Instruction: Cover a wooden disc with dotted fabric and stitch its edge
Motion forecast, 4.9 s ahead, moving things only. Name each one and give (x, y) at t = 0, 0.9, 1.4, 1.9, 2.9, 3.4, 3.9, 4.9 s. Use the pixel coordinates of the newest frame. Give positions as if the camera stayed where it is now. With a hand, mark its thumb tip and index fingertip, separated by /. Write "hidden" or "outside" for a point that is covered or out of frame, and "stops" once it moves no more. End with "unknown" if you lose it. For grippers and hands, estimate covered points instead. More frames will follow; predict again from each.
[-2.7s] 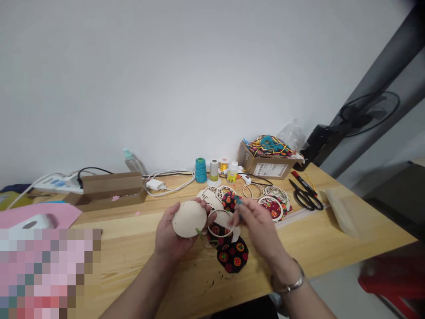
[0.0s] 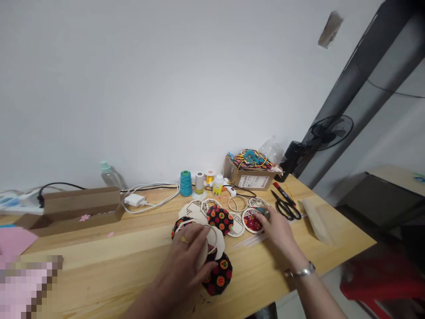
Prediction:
round wooden disc: (201, 253) (195, 266) (195, 266) (195, 266) (195, 266) hidden hidden hidden
teal knotted hanging cord: (262, 211) (222, 229) (219, 224) hidden hidden hidden hidden (241, 229)
round wooden frame with red fabric: (252, 221) (200, 241) (194, 238) (196, 238) (203, 240) hidden hidden hidden
stack of wooden frames and backing: (259, 204) (259, 204) (259, 204) (257, 209) (266, 204) (198, 251) (197, 255) (187, 270)
dotted black fabric piece: hidden hidden hidden hidden (255, 218) (255, 218) (258, 215) (218, 230)
left hand: (211, 262)/(211, 229) (199, 235)/(199, 221) (195, 229)/(200, 225) (200, 240)/(193, 218) (212, 272)/(204, 225) (198, 235)/(201, 225) (197, 238)/(197, 222) (200, 239)/(202, 223)
right hand: (256, 213)/(256, 211) (208, 231)/(214, 233) (221, 218)/(221, 231) (253, 216)/(260, 209) (270, 204)/(270, 217) (219, 227)/(220, 237) (263, 198)/(263, 205) (229, 227)/(229, 231)

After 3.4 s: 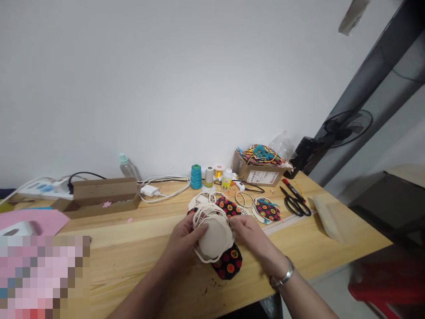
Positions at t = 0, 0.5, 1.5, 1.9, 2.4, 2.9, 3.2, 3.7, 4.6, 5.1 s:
teal knotted hanging cord: hidden hidden (252, 220) (265, 211) (275, 184) (222, 203) (221, 191) (258, 149) hidden hidden
stack of wooden frames and backing: (212, 235) (211, 238) (206, 249) stops
dotted black fabric piece: (268, 210) (267, 209) (229, 219) (216, 230) (217, 236) stops
scalloped wooden disc: hidden hidden (261, 210) (261, 210) (261, 210) (261, 210) (261, 210) (261, 210) (262, 199) (237, 201)
thin wooden outline frame: hidden hidden hidden (260, 208) (271, 203) (219, 222) (213, 227) (236, 232) stops
long translucent glue sticks: (282, 225) (282, 225) (282, 225) (282, 225) (282, 225) (282, 225) (282, 225) (282, 225) (282, 225) (267, 228)
left hand: (211, 222)/(212, 214) (209, 226)/(208, 212) (213, 226)/(213, 213) (209, 223)/(212, 214) (207, 226)/(207, 215) (212, 232)/(205, 206) (207, 227)/(215, 224) (209, 229)/(214, 227) (197, 261)/(194, 211) (205, 259)/(199, 212)
right hand: (230, 216)/(231, 227) (272, 192)/(272, 199) (240, 217)/(239, 221) (266, 209)/(268, 211) (274, 182)/(278, 190) (222, 200)/(224, 206) (223, 184)/(227, 193) (256, 149)/(260, 142) (261, 193)/(264, 201) (284, 228)/(270, 221)

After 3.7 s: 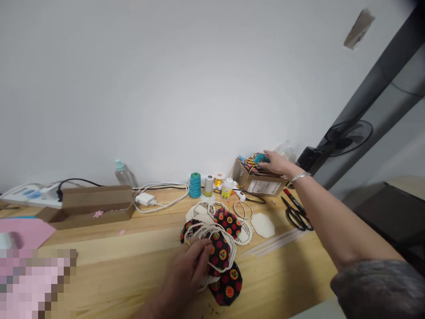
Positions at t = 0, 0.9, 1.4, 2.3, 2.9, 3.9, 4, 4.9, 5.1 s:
stack of wooden frames and backing: (206, 279) (206, 279) (206, 279) (206, 279) (206, 279) (206, 279) (206, 279) (221, 242) (214, 246)
dotted black fabric piece: (218, 251) (218, 251) (218, 251) (218, 251) (218, 251) (218, 251) (218, 251) (241, 237) (234, 240)
dotted black fabric piece: (226, 286) (226, 286) (226, 286) (226, 286) (226, 286) (226, 286) (226, 286) (248, 273) (244, 278)
scalloped wooden disc: (263, 225) (267, 218) (241, 222) stops
long translucent glue sticks: (276, 243) (276, 243) (271, 249) (311, 204) (342, 201) (304, 214) (313, 230) stops
left hand: (208, 248)/(213, 244) (194, 283)/(192, 224) (203, 280)/(197, 225) (218, 271)/(202, 225) (216, 267)/(203, 226) (216, 269)/(204, 226) (217, 277)/(205, 226) (209, 238)/(192, 214) (212, 246)/(194, 218)
right hand: (259, 159)/(263, 152) (264, 207)/(267, 216) (288, 247)/(273, 237) (294, 212)/(292, 212) (301, 229)/(302, 230) (307, 230)/(303, 221) (286, 233)/(281, 222) (237, 250)/(244, 216) (230, 258)/(235, 220)

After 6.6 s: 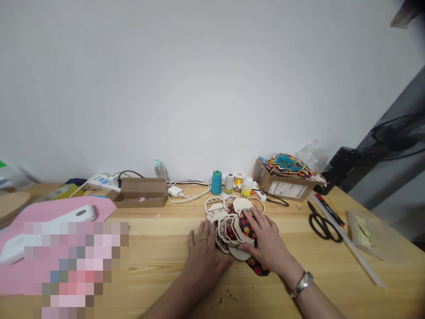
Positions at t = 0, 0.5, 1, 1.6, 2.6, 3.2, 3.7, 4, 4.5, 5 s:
stack of wooden frames and backing: (230, 229) (231, 231) (229, 229) hidden (281, 249) (284, 244) stops
dotted black fabric piece: (247, 226) (249, 225) (238, 228) hidden hidden hidden hidden hidden (294, 224) (294, 224)
dotted black fabric piece: (232, 208) (232, 208) (232, 208) hidden (263, 211) (264, 211) (265, 211) (270, 206) (208, 228) (218, 221)
dotted black fabric piece: (259, 265) (261, 260) hidden hidden hidden hidden hidden hidden (312, 261) (312, 261)
scalloped wooden disc: (242, 206) (242, 206) (242, 206) (248, 205) (272, 206) (270, 204) (267, 197) (264, 191) (198, 222) (205, 221)
pile of wooden lattice frames: (216, 209) (216, 209) (216, 209) (219, 213) (250, 224) (247, 222) stops
left hand: (228, 255)/(213, 225) (219, 246)/(215, 227) (218, 247)/(216, 226) (212, 237)/(218, 226) (206, 223)/(204, 213) (212, 232)/(213, 225) (213, 232)/(214, 226) (214, 229)/(217, 223) (207, 221)/(214, 220) (208, 220)/(215, 218)
right hand: (241, 243)/(244, 211) (263, 222)/(263, 228) (233, 247)/(228, 221) (228, 236)/(228, 217) (273, 219)/(269, 214) (280, 209)/(277, 207) (277, 205)/(276, 208) (280, 197)/(273, 200) (217, 222)/(215, 219) (228, 216)/(227, 221)

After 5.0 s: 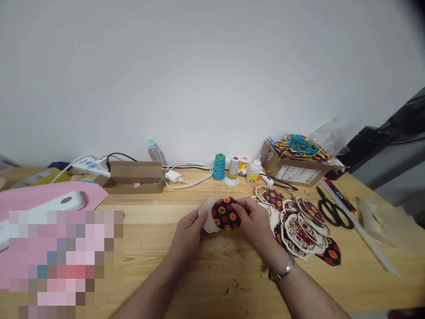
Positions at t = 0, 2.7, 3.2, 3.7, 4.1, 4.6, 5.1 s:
dotted black fabric piece: (226, 214) (216, 225) (216, 232) (218, 233) (220, 227) (219, 232) (220, 241)
left hand: (211, 209)/(218, 206) (212, 213)/(218, 209) (215, 218)/(223, 217) (216, 218)/(224, 219) (215, 216)/(221, 217) (216, 215)/(220, 212) (223, 221)/(225, 223)
right hand: (233, 204)/(232, 209) (248, 216)/(240, 210) (220, 219)/(217, 220) (223, 213)/(218, 218) (239, 196)/(235, 202) (221, 212)/(216, 212) (220, 213)/(215, 220)

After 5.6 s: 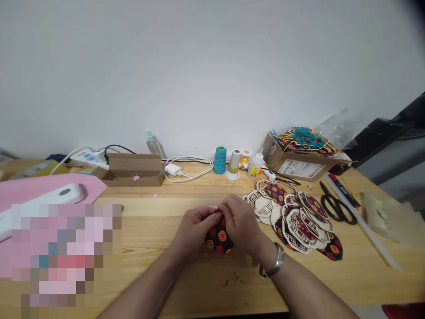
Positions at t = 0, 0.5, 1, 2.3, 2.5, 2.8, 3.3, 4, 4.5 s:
dotted black fabric piece: (218, 236) (215, 213) (219, 216) (219, 223) (217, 216) (217, 213) (220, 212) (219, 215) (243, 203)
left hand: (224, 215)/(227, 218) (212, 207)/(213, 200) (214, 207)/(214, 206) (216, 209)/(221, 212) (213, 205)/(219, 207) (215, 206)/(219, 210) (214, 206)/(218, 210) (215, 206)/(218, 207) (216, 206)/(216, 206)
right hand: (223, 204)/(223, 215) (198, 295)/(223, 301) (203, 297)/(220, 300) (246, 187)/(246, 198) (219, 286)/(242, 305) (214, 236)/(208, 229) (204, 246)/(206, 252) (226, 216)/(224, 213) (247, 212)/(243, 216)

